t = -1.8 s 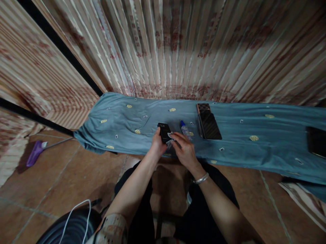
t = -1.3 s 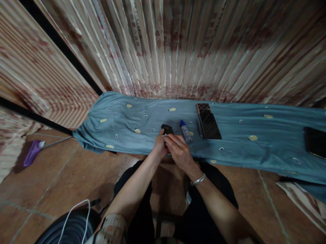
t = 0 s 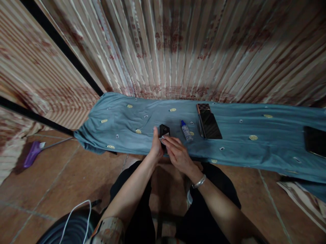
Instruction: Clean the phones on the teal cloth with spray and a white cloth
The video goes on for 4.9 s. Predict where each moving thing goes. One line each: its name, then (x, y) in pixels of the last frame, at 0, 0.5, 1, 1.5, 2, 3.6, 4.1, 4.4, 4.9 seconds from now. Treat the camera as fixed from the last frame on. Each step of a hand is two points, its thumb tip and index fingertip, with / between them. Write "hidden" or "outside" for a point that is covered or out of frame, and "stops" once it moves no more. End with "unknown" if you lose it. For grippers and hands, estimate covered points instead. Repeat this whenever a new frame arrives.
small black smartphone: (165, 133) (170, 141) (170, 138) (168, 136) (162, 133) hidden hidden hidden (171, 143)
small white cloth: (165, 137) (171, 129) (174, 129) (172, 132) (167, 141) (175, 131) (165, 139) (166, 139) (172, 131)
left hand: (155, 126)/(167, 132) (166, 131)/(174, 129) (164, 129)/(174, 128) (162, 131)/(168, 131) (155, 128)/(164, 128) unknown
right hand: (168, 148)/(159, 140) (174, 140)/(167, 130) (178, 137)/(172, 128) (175, 141)/(169, 131) (172, 148)/(164, 137) (177, 136)/(173, 128) (166, 148)/(160, 139) (168, 147)/(161, 141) (175, 135)/(170, 128)

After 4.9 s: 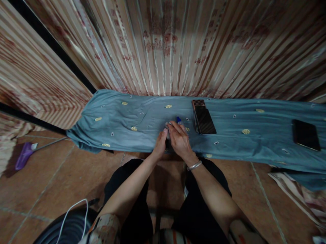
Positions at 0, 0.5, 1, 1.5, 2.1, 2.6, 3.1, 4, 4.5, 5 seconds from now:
small black smartphone: (167, 139) (167, 137) (165, 134) (157, 129) (154, 129) (157, 130) (156, 130) (163, 134) (159, 131) (157, 130)
small white cloth: (168, 127) (173, 132) (171, 132) (166, 138) (160, 135) (157, 135) (158, 136) (166, 127) (161, 133) (157, 136)
left hand: (166, 129)/(169, 130) (166, 128)/(171, 134) (161, 127)/(168, 127) (151, 124)/(160, 123) (149, 124)/(159, 121) (154, 127)/(162, 126) (148, 124)/(161, 122) (157, 127)/(167, 123) (152, 124)/(162, 124) (148, 122)/(161, 125)
right hand: (170, 131)/(165, 124) (176, 128)/(171, 126) (173, 127)/(169, 124) (166, 133)/(162, 130) (163, 138)/(158, 131) (159, 140)/(154, 133) (160, 139)/(155, 132) (168, 128)/(165, 120) (163, 135)/(160, 127) (161, 141)/(154, 131)

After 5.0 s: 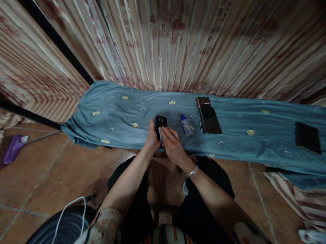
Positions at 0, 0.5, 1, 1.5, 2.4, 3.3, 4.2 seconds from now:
small black smartphone: (161, 127) (167, 130) (170, 133) (164, 129) (161, 126) (162, 125) hidden
small white cloth: (161, 134) (165, 134) (172, 125) (168, 127) (159, 131) (160, 129) (165, 120)
left hand: (151, 118)/(165, 123) (161, 123)/(170, 122) (164, 123)/(175, 121) (157, 120)/(169, 120) (152, 119)/(163, 125) (154, 118)/(165, 125) (163, 124)/(168, 120)
right hand: (165, 139)/(158, 129) (167, 134)/(162, 126) (175, 126)/(171, 118) (170, 131)/(167, 121) (164, 139)/(157, 128) (163, 138)/(156, 129) (167, 128)/(164, 117)

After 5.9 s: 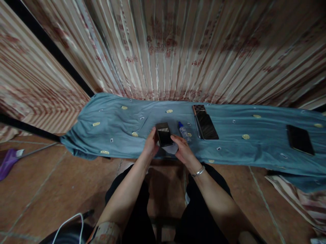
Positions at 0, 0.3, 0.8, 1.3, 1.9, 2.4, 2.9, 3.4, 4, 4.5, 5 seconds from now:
small black smartphone: (164, 134) (160, 136) (167, 144) (165, 145) (163, 145) (159, 139) (155, 134) (169, 134) (164, 133) (164, 140) (168, 142)
small white cloth: (172, 148) (167, 151) (174, 131) (169, 133) (163, 135) (153, 138) (153, 135) (171, 128) (163, 129) (162, 129) (171, 133)
left hand: (156, 126)/(162, 127) (153, 127)/(164, 128) (161, 133)/(170, 134) unknown
right hand: (170, 136)/(167, 137) (167, 139)/(164, 140) (174, 134)/(171, 126) (150, 156)/(153, 136) (167, 141)/(160, 130) (153, 151)/(149, 136) (155, 148)/(151, 133) (170, 141)/(171, 125) (162, 146)/(162, 129) (163, 139)/(161, 124) (173, 134)/(167, 125)

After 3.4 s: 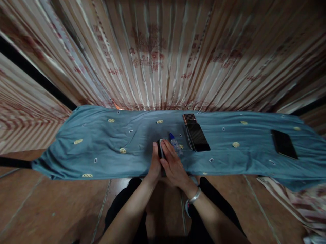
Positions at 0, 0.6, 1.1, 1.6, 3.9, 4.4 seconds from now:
small black smartphone: (160, 150) (155, 149) (155, 157) (159, 159) (148, 149) (147, 151)
small white cloth: (161, 144) (152, 146) (152, 146) (161, 150) (145, 157) (150, 155)
left hand: (156, 142)/(165, 140) (147, 143)/(155, 142) (150, 146)/(157, 142) (152, 145)/(160, 147) (143, 143)/(150, 143) (140, 144)/(150, 142)
right hand: (161, 159)/(162, 142) (152, 165)/(151, 148) (154, 157)/(150, 142) (163, 151)/(157, 141) (154, 167)/(142, 156) (155, 165)/(149, 152)

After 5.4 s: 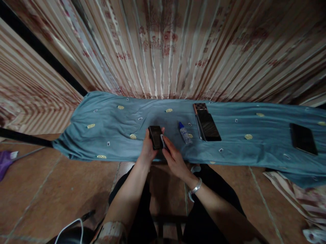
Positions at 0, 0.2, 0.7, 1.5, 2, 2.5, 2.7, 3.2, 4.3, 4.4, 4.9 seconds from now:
small black smartphone: (156, 137) (154, 137) (158, 138) (158, 137) (156, 136) (157, 137) (158, 137) (168, 144) (173, 143) (176, 142) (179, 141)
small white cloth: (163, 141) (162, 148) (163, 146) (160, 147) (158, 146) (158, 148) (160, 148) (171, 139) (172, 132) (175, 131) (179, 134)
left hand: (148, 130)/(161, 127) (146, 130)/(157, 126) (153, 133)/(164, 128) (151, 131)/(163, 130) (148, 127)/(161, 131) (150, 130)/(159, 127) (152, 130)/(158, 126) (162, 132)/(172, 129) (171, 135)/(175, 130) (173, 136)/(176, 131) (181, 140)/(178, 131)
right hand: (164, 150)/(162, 135) (166, 155)/(160, 137) (166, 148)/(160, 140) (163, 151)/(157, 140) (159, 150)/(156, 138) (160, 152)/(156, 139) (163, 149)/(159, 136) (172, 139)/(170, 128) (176, 134)/(171, 127) (177, 133)/(171, 128) (180, 133)/(175, 128)

